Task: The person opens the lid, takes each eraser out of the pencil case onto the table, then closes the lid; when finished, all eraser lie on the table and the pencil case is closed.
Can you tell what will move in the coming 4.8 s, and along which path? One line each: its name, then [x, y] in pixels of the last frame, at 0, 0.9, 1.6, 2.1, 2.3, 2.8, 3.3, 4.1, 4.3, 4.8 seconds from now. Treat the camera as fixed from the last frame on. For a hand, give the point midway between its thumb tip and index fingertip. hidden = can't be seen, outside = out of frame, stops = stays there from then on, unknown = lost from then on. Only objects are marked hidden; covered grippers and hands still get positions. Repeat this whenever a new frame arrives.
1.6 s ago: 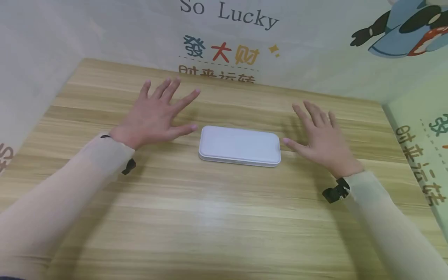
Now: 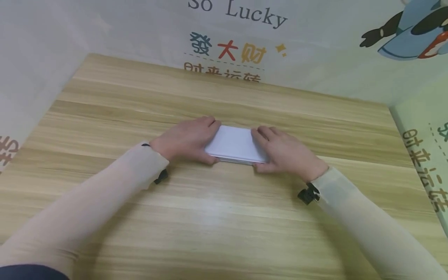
white pencil case: [237, 144] [237, 144] [244, 143] [245, 141] [245, 138] [247, 128] stops
right hand: [246, 148] [248, 146] [265, 146] [274, 135] [277, 128] [278, 108] [273, 111] [273, 113] [275, 112] [261, 130]

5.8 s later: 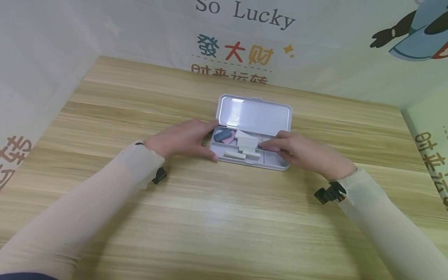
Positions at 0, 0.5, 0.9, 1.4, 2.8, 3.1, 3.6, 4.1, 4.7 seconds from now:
pink eraser: [270, 147] [269, 146] [278, 138] [298, 123] [307, 118] stops
right hand: [261, 150] [261, 147] [272, 137] [291, 126] [298, 121] [298, 121] [298, 121] [303, 120] [258, 141]

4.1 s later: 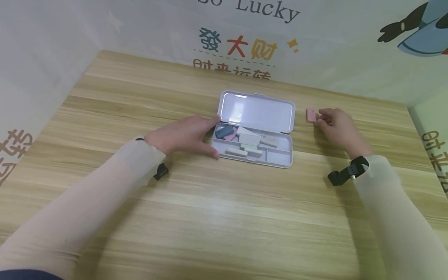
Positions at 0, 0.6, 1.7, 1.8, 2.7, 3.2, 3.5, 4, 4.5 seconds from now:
small white eraser: [255, 154] [255, 154] hidden hidden [263, 141] [299, 123] [325, 116] [332, 118] [330, 119]
right hand: [306, 117] [260, 138] [242, 153] [241, 153] [256, 141] [291, 126] [314, 119] [319, 119] [318, 121]

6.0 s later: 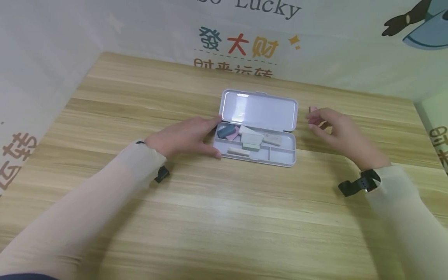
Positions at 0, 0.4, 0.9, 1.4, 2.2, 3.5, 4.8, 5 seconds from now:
light grey eraser: [272, 140] [272, 140] [272, 140] [272, 141] [273, 140] [350, 120] stops
right hand: [296, 125] [267, 139] [263, 140] [262, 139] [264, 140] [336, 120] [339, 121] [340, 119]

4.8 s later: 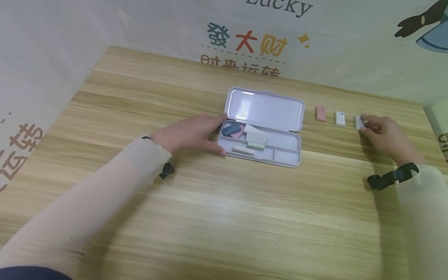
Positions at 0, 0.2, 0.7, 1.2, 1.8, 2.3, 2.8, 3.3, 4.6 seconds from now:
thick white eraser: [256, 138] [256, 138] [256, 138] [256, 138] [256, 138] [255, 139] [256, 136] [260, 133] [372, 124]
right hand: [346, 122] [347, 121] [330, 115] [269, 131] [250, 136] [247, 137] [248, 136] [254, 133] [357, 123]

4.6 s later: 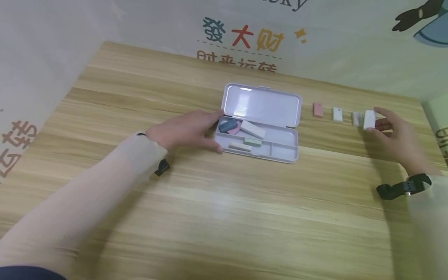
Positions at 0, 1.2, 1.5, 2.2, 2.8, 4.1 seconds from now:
right hand: [355, 120] [363, 122] [364, 122] [334, 113] [254, 139] [233, 146]

